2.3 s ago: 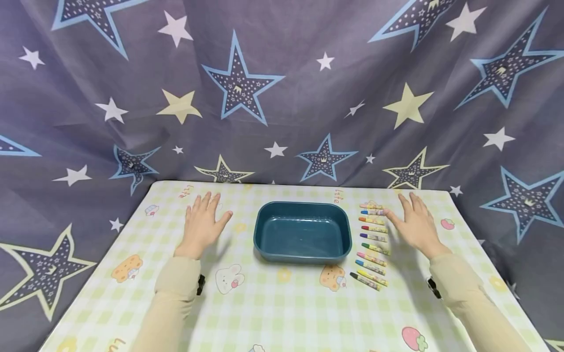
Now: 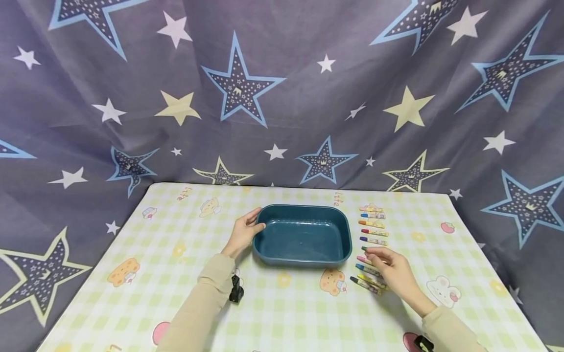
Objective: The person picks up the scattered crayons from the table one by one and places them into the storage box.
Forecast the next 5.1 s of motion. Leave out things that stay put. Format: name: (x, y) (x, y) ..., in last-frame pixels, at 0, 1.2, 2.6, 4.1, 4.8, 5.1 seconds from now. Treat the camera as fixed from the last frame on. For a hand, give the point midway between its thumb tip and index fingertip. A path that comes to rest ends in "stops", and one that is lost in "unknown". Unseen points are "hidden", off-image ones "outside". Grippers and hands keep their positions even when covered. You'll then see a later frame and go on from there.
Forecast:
peach crayon: (371, 209) (371, 209) (369, 206) (354, 196) (313, 209) (305, 211)
right hand: (359, 250) (372, 204) (364, 207) (346, 196) (310, 209) (301, 211)

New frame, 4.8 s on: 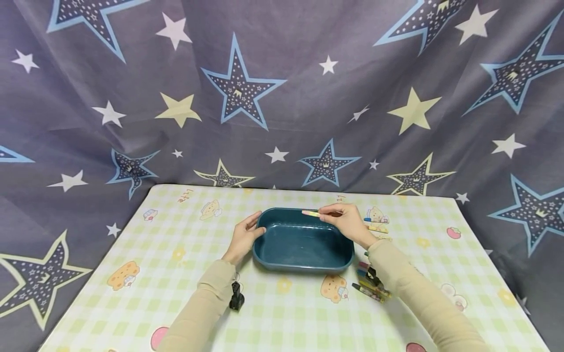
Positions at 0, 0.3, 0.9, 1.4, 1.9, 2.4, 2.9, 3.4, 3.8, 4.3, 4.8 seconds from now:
peach crayon: (315, 214) (307, 216) (299, 225) (301, 227) stops
right hand: (312, 213) (303, 215) (296, 223) (295, 225) (296, 228) (295, 227) (299, 223) (315, 216) (346, 206) (368, 205) (374, 214)

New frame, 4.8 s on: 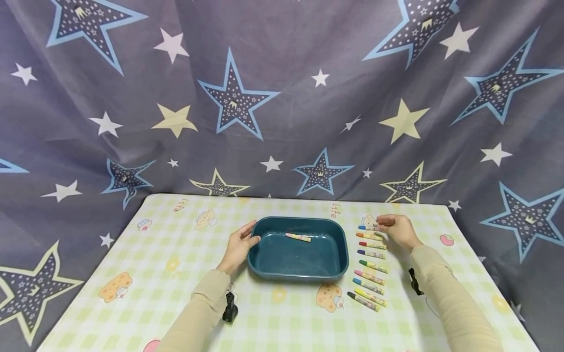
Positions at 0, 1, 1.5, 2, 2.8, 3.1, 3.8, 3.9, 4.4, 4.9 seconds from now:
blue crayon: (370, 228) (369, 227) (370, 226) (365, 215) (323, 217) (311, 225) (298, 231) (297, 233) (297, 236) (299, 239)
right hand: (368, 221) (365, 226) (366, 224) (362, 215) (322, 216) (309, 223) (295, 231) stops

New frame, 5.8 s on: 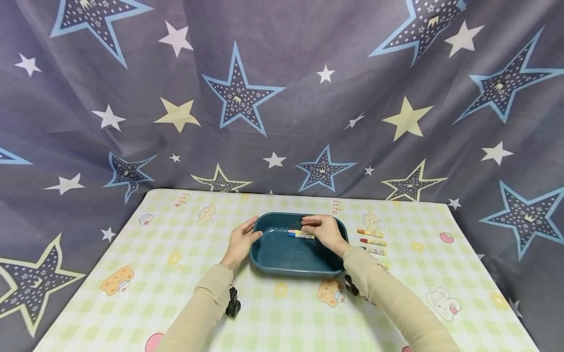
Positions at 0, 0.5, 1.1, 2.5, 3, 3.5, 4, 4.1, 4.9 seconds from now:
orange crayon: (370, 233) (370, 233) (370, 233) (369, 232) (370, 230) (368, 222) (355, 214) (350, 215) (312, 224)
right hand: (295, 223) (311, 220) (348, 214) (364, 229) (365, 228) (365, 222) (352, 214) (347, 214) (310, 223)

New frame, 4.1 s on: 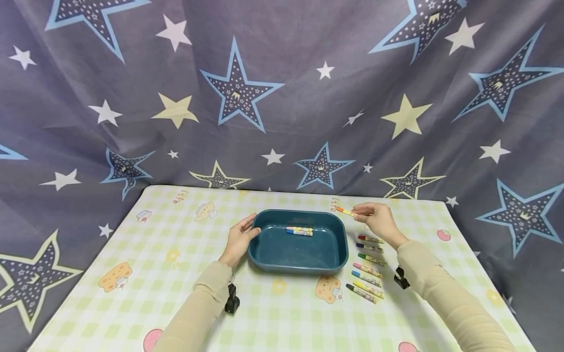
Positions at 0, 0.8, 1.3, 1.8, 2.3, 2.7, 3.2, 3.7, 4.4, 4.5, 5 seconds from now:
orange crayon: (348, 212) (310, 221) (298, 227) (299, 233) (299, 235) stops
right hand: (345, 212) (308, 220) (294, 228) (294, 233) (296, 233) (294, 230) (295, 219) (335, 204) (367, 229) (367, 231) (366, 237)

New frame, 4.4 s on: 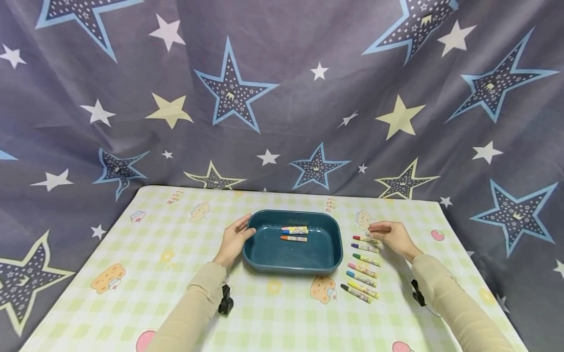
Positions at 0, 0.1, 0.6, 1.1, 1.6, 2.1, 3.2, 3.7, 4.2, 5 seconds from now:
red crayon: (366, 239) (366, 239) (365, 238) (366, 237) (365, 230) (355, 218) (302, 223) (294, 228) (295, 233) (294, 236)
right hand: (361, 229) (362, 231) (361, 236) (361, 235) (362, 230) (351, 215) (299, 221) (292, 228) (293, 233) (289, 227)

